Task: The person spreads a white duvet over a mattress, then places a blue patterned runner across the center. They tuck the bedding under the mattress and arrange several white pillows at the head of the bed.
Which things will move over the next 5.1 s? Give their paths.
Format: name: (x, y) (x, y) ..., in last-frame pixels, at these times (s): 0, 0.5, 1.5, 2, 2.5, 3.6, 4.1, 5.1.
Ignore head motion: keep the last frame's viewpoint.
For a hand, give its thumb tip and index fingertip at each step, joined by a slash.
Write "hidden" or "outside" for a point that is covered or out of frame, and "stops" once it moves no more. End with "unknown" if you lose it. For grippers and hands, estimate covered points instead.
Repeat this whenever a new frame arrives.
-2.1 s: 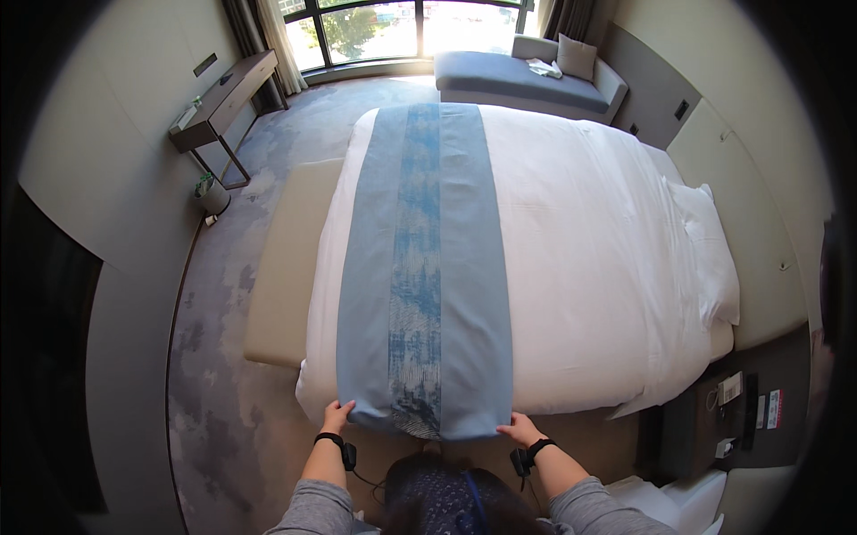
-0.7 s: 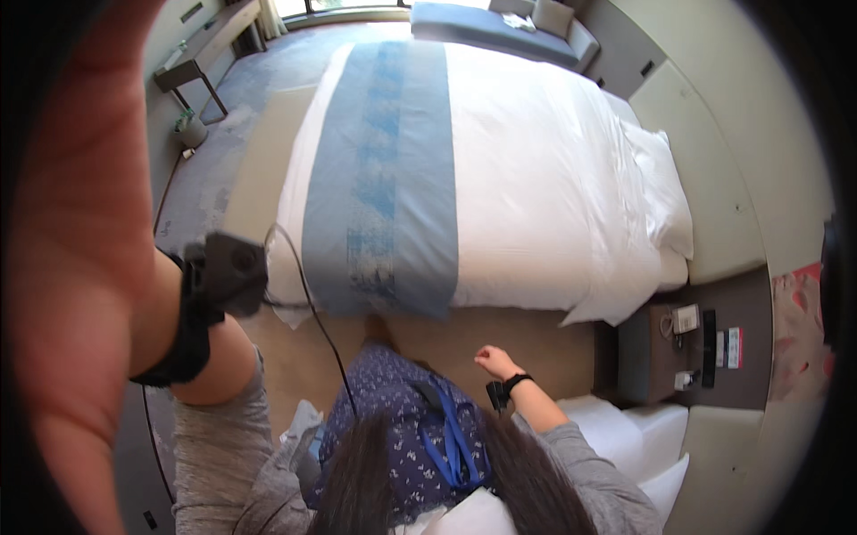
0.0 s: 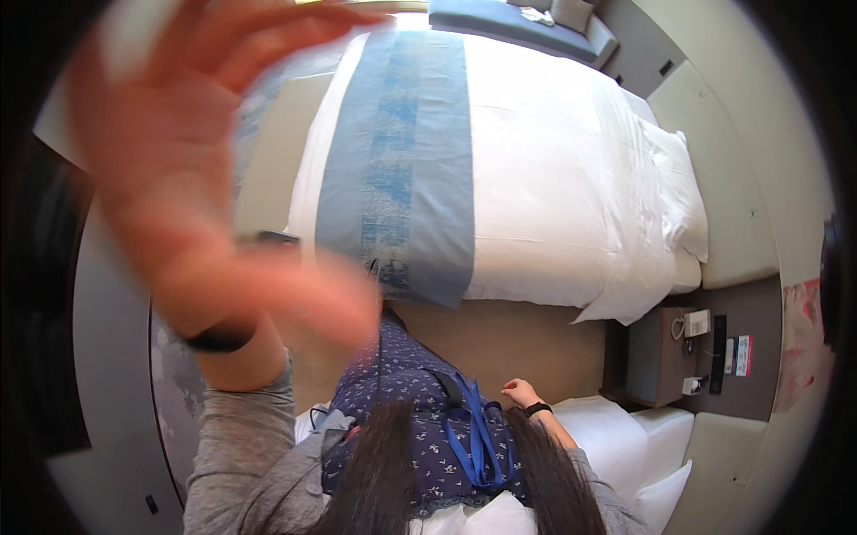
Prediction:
white duvet: (509, 163) (509, 163) (466, 128) (480, 125) (482, 118) (488, 120) (485, 113) (420, 141)
left hand: (346, 223)/(295, 29) (317, 257)/(308, 251) (289, 234)/(284, 235) (299, 234)/(305, 239) (301, 252)/(313, 256) (306, 198)/(320, 213) (300, 265)/(303, 266) (323, 266)/(327, 272)
right hand: (499, 390)/(502, 386) (465, 310)/(464, 299) (423, 213)/(434, 192) (335, 208)/(337, 188) (342, 208)/(344, 189) (340, 221)/(342, 201) (334, 180)/(334, 163) (303, 239)/(315, 237)

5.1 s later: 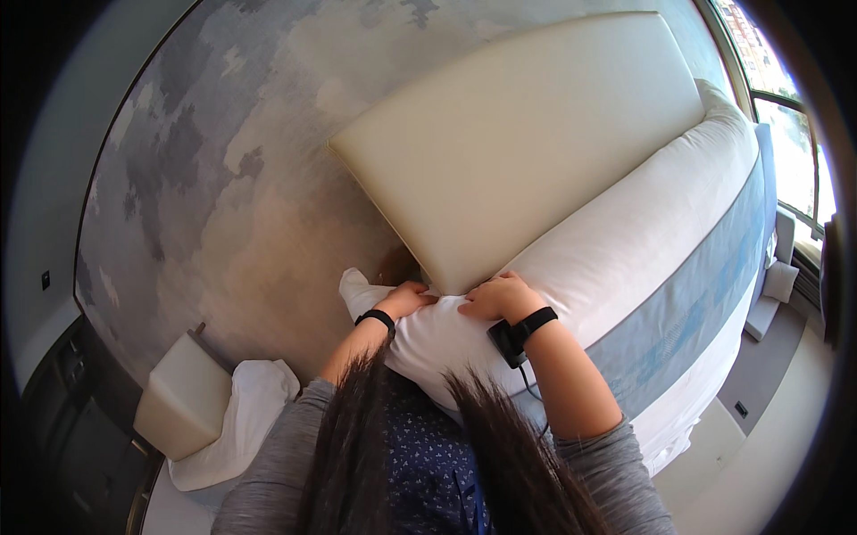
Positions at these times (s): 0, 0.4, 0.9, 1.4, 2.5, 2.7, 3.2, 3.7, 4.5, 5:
blue patterned bed runner: (683, 314) (683, 314) (683, 314) (683, 314) (683, 314) (683, 314) (656, 339) (675, 401) (677, 505) (677, 505)
white duvet: (643, 274) (653, 271) (654, 253) (653, 271) (642, 381) stops
left hand: (440, 299)/(435, 292) (432, 267)/(422, 271) (392, 283)/(387, 292) (367, 289)/(366, 303) (429, 297)/(424, 286) (386, 284)/(385, 278) (503, 323)/(493, 322) (463, 370)/(458, 357) (409, 371)/(391, 370) outside
right hand: (471, 310)/(481, 303) (473, 306)/(477, 302) (564, 275)/(564, 254) (554, 267)/(552, 250) (490, 388)/(527, 379) (451, 404)/(487, 386) (561, 444)/(569, 448) (509, 452)/(510, 447) (527, 455)/(526, 455) (454, 489)/(451, 485)

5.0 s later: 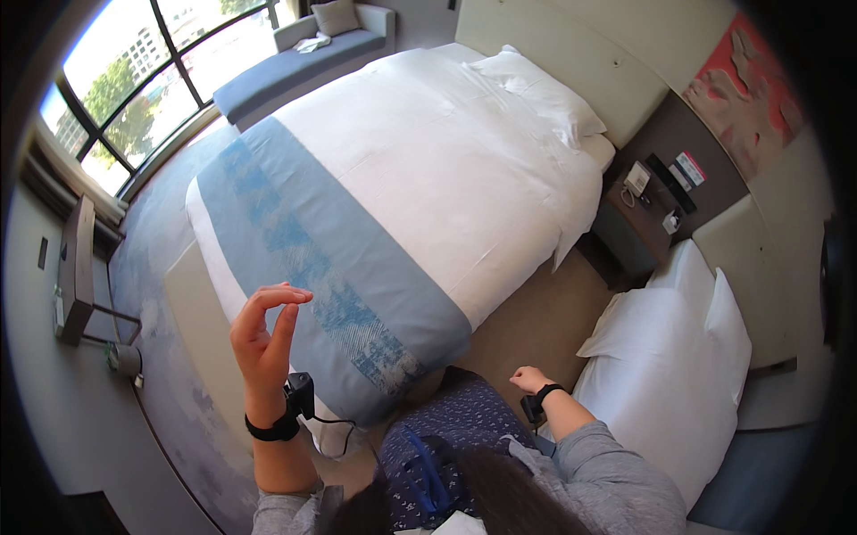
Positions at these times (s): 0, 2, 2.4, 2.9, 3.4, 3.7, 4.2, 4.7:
white pillow: (542, 94) (542, 94) (542, 94) (542, 94) (568, 51) (604, 81) (530, 109) (548, 165)
right hand: (509, 380)/(514, 379) (602, 274)/(602, 278) (593, 195)/(591, 201) (571, 141)/(565, 147) (583, 50)/(570, 51) (656, 76)/(634, 67) (632, 122)/(617, 108) (603, 110)/(592, 114)

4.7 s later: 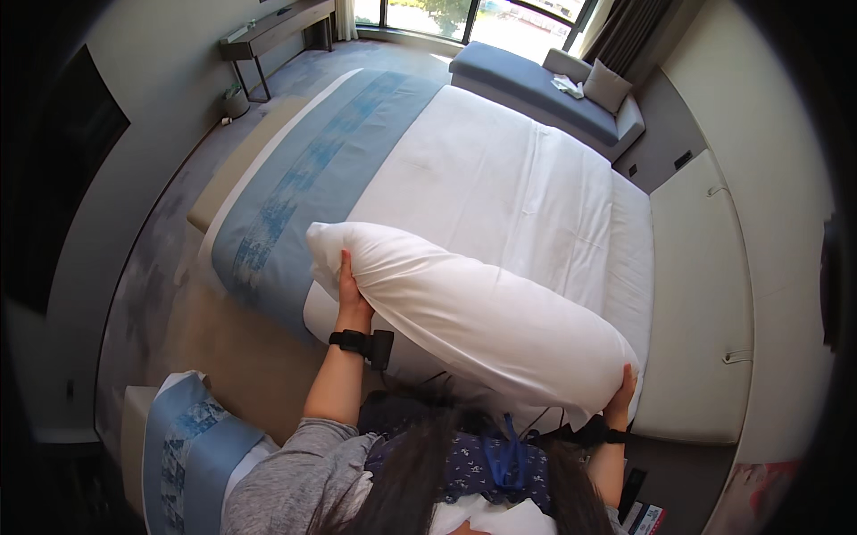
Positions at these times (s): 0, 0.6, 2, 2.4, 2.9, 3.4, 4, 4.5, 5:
white pillow: (475, 314) (465, 317) (475, 321) (477, 320) (472, 321) (467, 313) (472, 329) (466, 320) (539, 313)
left hand: (345, 250)/(368, 244) (327, 321)/(332, 323) (455, 321)/(459, 298) (454, 340)/(462, 325) (416, 301)/(415, 280) (455, 298)/(460, 276) (388, 260)/(376, 251) (348, 283)/(351, 294) (398, 227)/(402, 237)
right hand: (628, 362)/(616, 352) (581, 382)/(575, 388) (496, 348)/(509, 332) (497, 356)/(500, 353) (546, 364)/(555, 359) (517, 319)/(527, 303) (576, 353)/(578, 352) (568, 380)/(553, 378) (644, 348)/(637, 346)

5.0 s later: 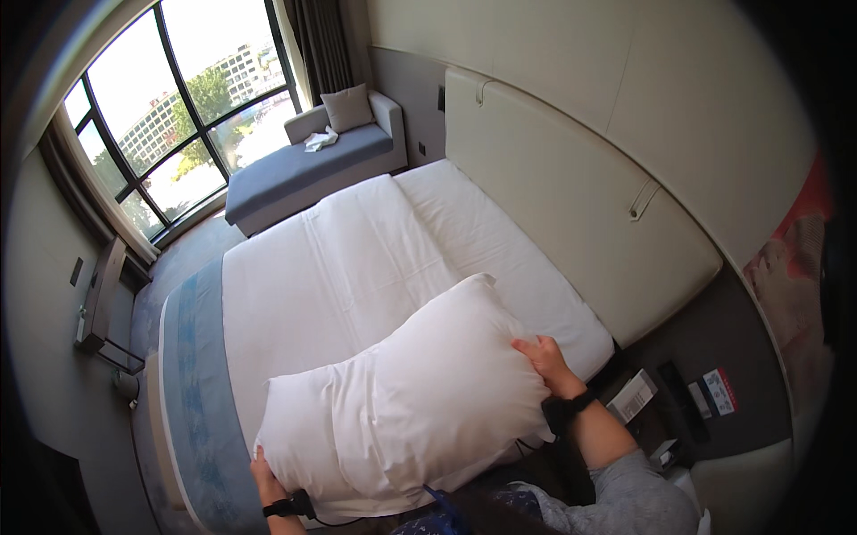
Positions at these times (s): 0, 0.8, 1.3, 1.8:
white pillow: (408, 401) (500, 272) (505, 269) (525, 176)
left hand: (259, 443)/(272, 442) (465, 316)/(452, 327) (503, 333)/(503, 341) (489, 182)/(490, 175)
right hand: (518, 342)/(514, 341) (535, 335)/(526, 339) (558, 326)/(544, 333) (562, 202)/(552, 196)

